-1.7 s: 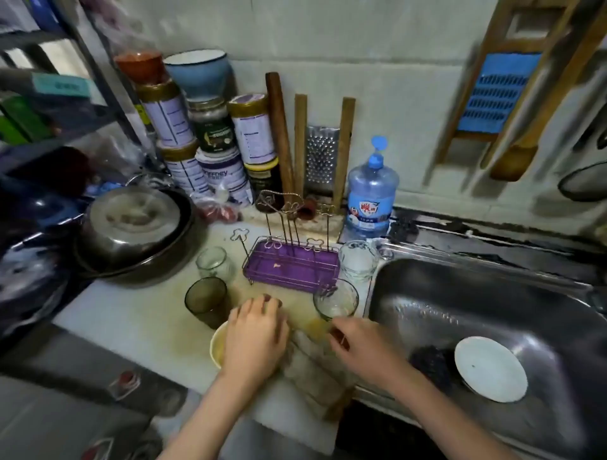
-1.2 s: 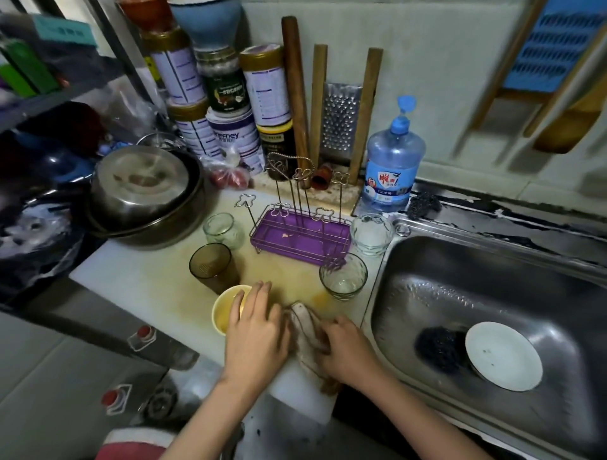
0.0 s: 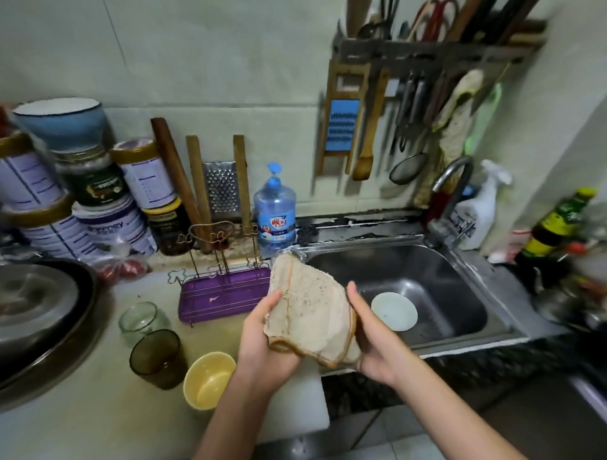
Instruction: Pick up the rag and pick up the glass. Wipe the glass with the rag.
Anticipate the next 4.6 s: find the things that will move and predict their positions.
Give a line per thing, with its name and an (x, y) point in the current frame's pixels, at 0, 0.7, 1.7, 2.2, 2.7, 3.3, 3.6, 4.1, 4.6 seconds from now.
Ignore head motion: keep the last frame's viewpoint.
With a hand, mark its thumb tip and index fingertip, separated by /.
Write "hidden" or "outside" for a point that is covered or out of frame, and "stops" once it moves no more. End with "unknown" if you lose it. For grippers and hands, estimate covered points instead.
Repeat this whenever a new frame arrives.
beige rag with orange trim: (310, 313) (320, 308) (380, 260) (357, 280) (352, 274) (358, 206) (384, 200) (404, 160) (434, 141)
clear dimpled drinking glass: (291, 297) (291, 297) (291, 297) (291, 297) (290, 296) (326, 223) (359, 214) (372, 160) (395, 141)
left hand: (287, 291)/(315, 283) (298, 284)/(315, 281) (343, 283)/(338, 274) (312, 318)/(256, 320) (313, 300)/(275, 295) (345, 217)/(339, 222) (375, 204)/(368, 205) (400, 168)/(381, 168) (409, 148)/(396, 158)
right hand: (344, 284)/(314, 306) (347, 275)/(353, 288) (372, 233)/(373, 233) (349, 263)/(345, 260) (349, 257)/(347, 258) (363, 220)/(346, 203) (381, 174)/(368, 171) (401, 156)/(402, 131) (418, 151)/(430, 124)

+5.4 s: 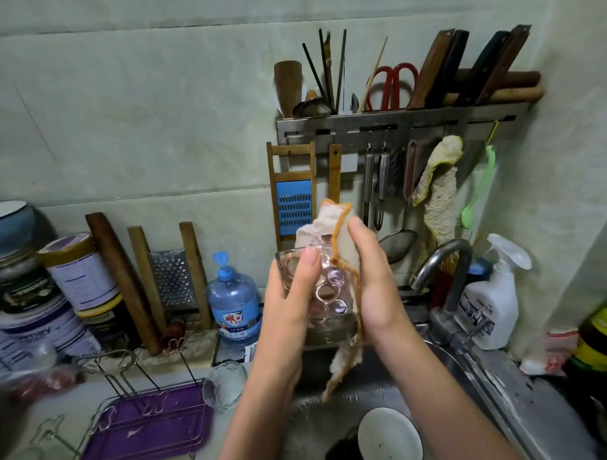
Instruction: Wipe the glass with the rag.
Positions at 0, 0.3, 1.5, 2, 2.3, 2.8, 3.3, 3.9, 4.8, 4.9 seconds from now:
beige rag with orange trim: (340, 248) (321, 292) (347, 265) (360, 283) (359, 244) (321, 292) (336, 269) (358, 299) (332, 306) (340, 309)
clear dimpled drinking glass: (318, 292) (298, 263) (316, 290) (336, 284) (327, 266) (295, 261) (297, 263) (342, 279) (309, 263) (307, 263)
left hand: (319, 254)/(323, 246) (301, 264)/(304, 250) (299, 256)/(333, 258) (309, 246)/(315, 261) (368, 270)/(326, 248) (312, 246)/(320, 254) (319, 255)/(318, 255) (327, 254)/(324, 259) (328, 257)/(333, 257) (336, 263)/(336, 257)
right hand: (343, 222)/(316, 226) (297, 299)/(335, 240) (350, 221)/(307, 229) (384, 221)/(342, 230) (373, 224)/(337, 244) (335, 256)/(316, 232) (336, 262)/(311, 240) (397, 218)/(342, 224) (345, 271)/(325, 261) (350, 255)/(323, 246)

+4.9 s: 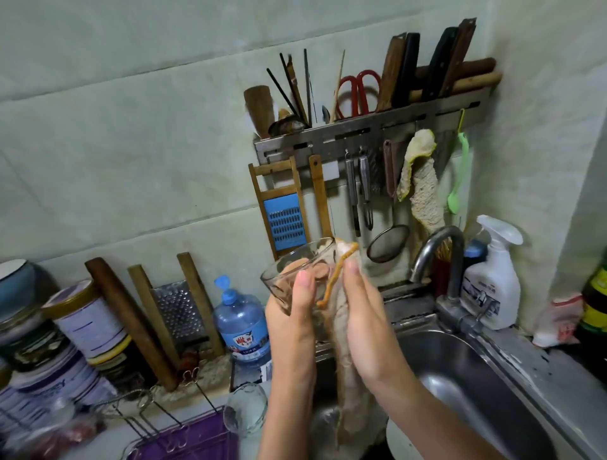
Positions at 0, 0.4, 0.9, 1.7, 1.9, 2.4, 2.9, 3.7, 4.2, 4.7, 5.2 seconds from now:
beige rag with orange trim: (338, 313) (336, 340) (349, 330) (404, 358) (407, 349) (406, 285) (331, 324) (326, 276) (332, 280) (310, 282) (336, 358)
clear dimpled drinking glass: (299, 275) (303, 271) (316, 272) (381, 286) (378, 301) (392, 315) (298, 303) (295, 297) (320, 306) (282, 293) (314, 293)
left hand: (324, 270)/(327, 264) (315, 252)/(311, 256) (327, 262)/(306, 250) (405, 289)/(367, 273) (395, 286)/(360, 286) (407, 287)/(385, 291) (330, 288)/(342, 296) (307, 279)/(312, 287) (339, 302)/(329, 277) (314, 282)/(304, 270) (339, 292)/(314, 270)
right hand: (339, 260)/(313, 256) (341, 261)/(308, 264) (357, 258)/(310, 256) (381, 288)/(345, 285) (391, 281)/(357, 286) (385, 236)/(346, 268) (339, 297)/(336, 256) (346, 243)/(314, 263) (335, 234)/(292, 260) (315, 277)/(296, 257) (340, 259)/(304, 267)

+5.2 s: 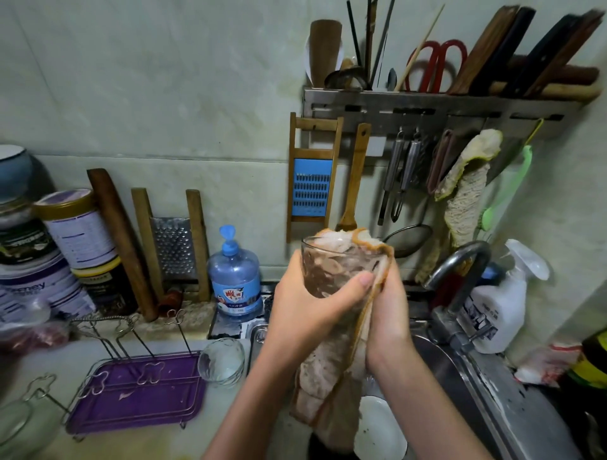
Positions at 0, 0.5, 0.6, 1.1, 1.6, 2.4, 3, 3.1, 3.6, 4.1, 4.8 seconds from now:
beige rag with orange trim: (340, 346) (349, 334) (349, 346) (365, 267) (345, 336) (357, 332) (308, 273) (316, 269) (307, 266) (377, 308) (340, 361)
clear dimpled drinking glass: (339, 275) (339, 277) (341, 278) (320, 257) (324, 254) (320, 251) hidden hidden hidden (348, 296) (344, 260)
left hand: (372, 283)/(343, 249) (360, 276)/(338, 243) (366, 275)/(345, 251) (350, 270)/(325, 238) (352, 272)/(319, 232) (356, 278)/(311, 232) (340, 286)/(336, 245) (365, 322)/(356, 255) (373, 289)/(318, 228) (385, 342)/(355, 245) (389, 281)/(335, 233)
right hand: (371, 245)/(328, 243) (383, 237)/(328, 242) (382, 237)/(338, 247) (371, 267)/(335, 246) (361, 262)/(322, 259) (393, 270)/(347, 260) (315, 261)/(310, 211) (303, 251)/(308, 206) (304, 280)/(309, 218) (362, 208)/(362, 261) (370, 253)/(324, 250)

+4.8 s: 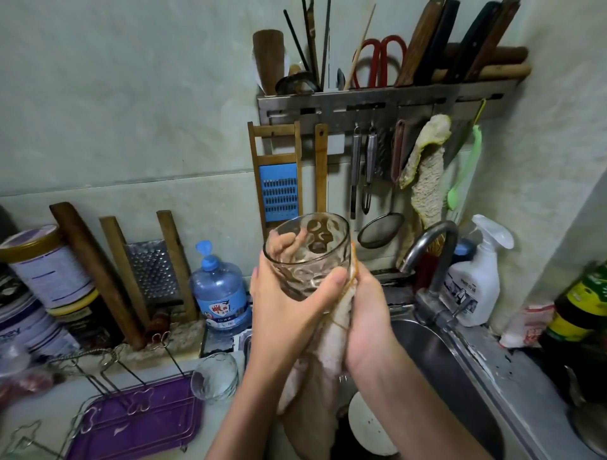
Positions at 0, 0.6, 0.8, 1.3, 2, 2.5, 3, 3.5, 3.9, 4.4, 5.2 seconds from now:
beige rag with orange trim: (322, 356) (330, 364) (331, 325) (318, 350) (320, 359) (323, 245) (334, 334) (328, 284) (315, 241) (311, 280) (258, 273)
clear dimpled drinking glass: (308, 258) (317, 285) (307, 275) (314, 280) (327, 293) (297, 265) (304, 284) (303, 244) (276, 231) (282, 240) (261, 238)
left hand: (349, 271)/(299, 233) (345, 292)/(336, 231) (318, 242)/(309, 235) (315, 242)/(315, 235) (334, 259)/(328, 242) (316, 234)/(311, 226) (327, 250)/(292, 222) (347, 235)/(306, 224) (291, 220)/(305, 220) (306, 215)/(302, 223) (312, 259)/(292, 222)
right hand: (337, 248)/(294, 251) (338, 260)/(317, 269) (349, 258)/(323, 251) (347, 243)/(310, 251) (353, 256)/(311, 264) (332, 240)/(285, 231) (323, 213)/(283, 235) (351, 208)/(307, 218) (324, 237)/(293, 227) (331, 187)/(292, 184) (250, 232)/(237, 209)

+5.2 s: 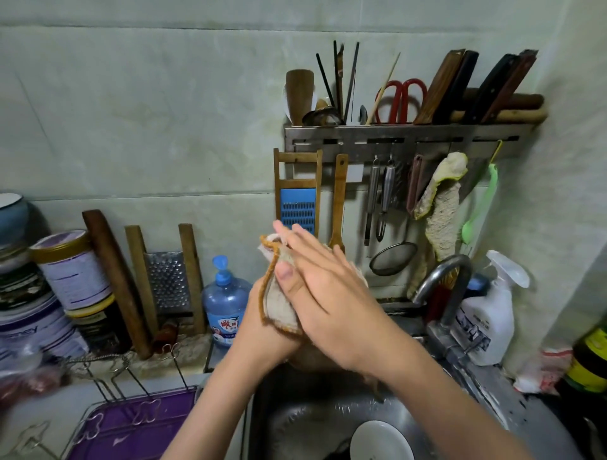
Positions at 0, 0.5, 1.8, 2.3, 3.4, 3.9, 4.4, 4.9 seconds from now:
beige rag with orange trim: (280, 294) (295, 294) (265, 293) (302, 307) (340, 309) (346, 269) (333, 354) (321, 363)
clear dimpled drinking glass: (284, 261) (272, 259) hidden (318, 327) (302, 274) (309, 273) (309, 272) (307, 282)
left hand: (331, 285)/(315, 247) (322, 304)/(296, 246) (305, 335)/(274, 279) (335, 331)/(327, 315) (305, 245)/(317, 245) (323, 248)/(333, 239) (334, 273)/(301, 241) (333, 284)/(301, 254)
right hand: (278, 256)/(264, 231) (290, 302)/(282, 254) (283, 302)/(260, 258) (302, 241)/(285, 258) (348, 244)/(315, 240) (346, 246)/(329, 209) (354, 262)/(304, 259) (332, 274)/(304, 269)

